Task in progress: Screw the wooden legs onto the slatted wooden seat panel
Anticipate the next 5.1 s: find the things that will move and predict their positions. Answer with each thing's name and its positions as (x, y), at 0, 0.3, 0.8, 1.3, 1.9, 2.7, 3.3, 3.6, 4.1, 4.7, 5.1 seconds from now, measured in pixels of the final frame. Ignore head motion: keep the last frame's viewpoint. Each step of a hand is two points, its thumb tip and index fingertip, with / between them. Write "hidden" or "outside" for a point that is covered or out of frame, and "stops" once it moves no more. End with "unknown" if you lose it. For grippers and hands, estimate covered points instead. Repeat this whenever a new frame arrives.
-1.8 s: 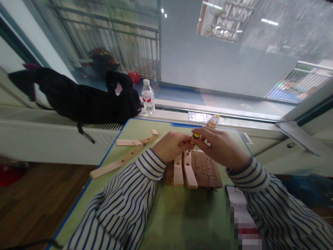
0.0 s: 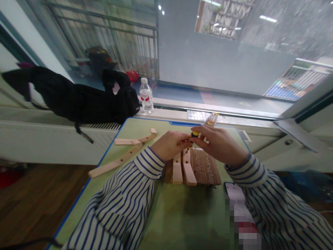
left hand: (191, 144)/(193, 143) (191, 145)/(193, 143) (190, 145)/(191, 145) (191, 144)/(192, 144) (191, 145)/(191, 144) (192, 143)/(193, 143) (190, 144)/(192, 142) (190, 143)/(191, 144) (192, 144)/(192, 142) (190, 154)/(193, 138) (187, 158)/(192, 140)
right hand: (193, 140)/(192, 133) (193, 140)/(191, 132) (195, 141)/(188, 135) (194, 140)/(190, 133) (193, 141)/(187, 131) (194, 139)/(190, 131) (194, 139)/(189, 127) (195, 139)/(189, 130) stops

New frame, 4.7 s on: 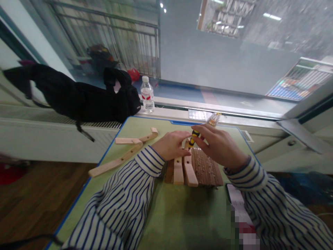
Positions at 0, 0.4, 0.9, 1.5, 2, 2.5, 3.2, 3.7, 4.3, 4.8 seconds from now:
left hand: (191, 154)/(195, 137) (188, 158)/(193, 140) (189, 158)/(193, 140) (189, 159)/(191, 142) stops

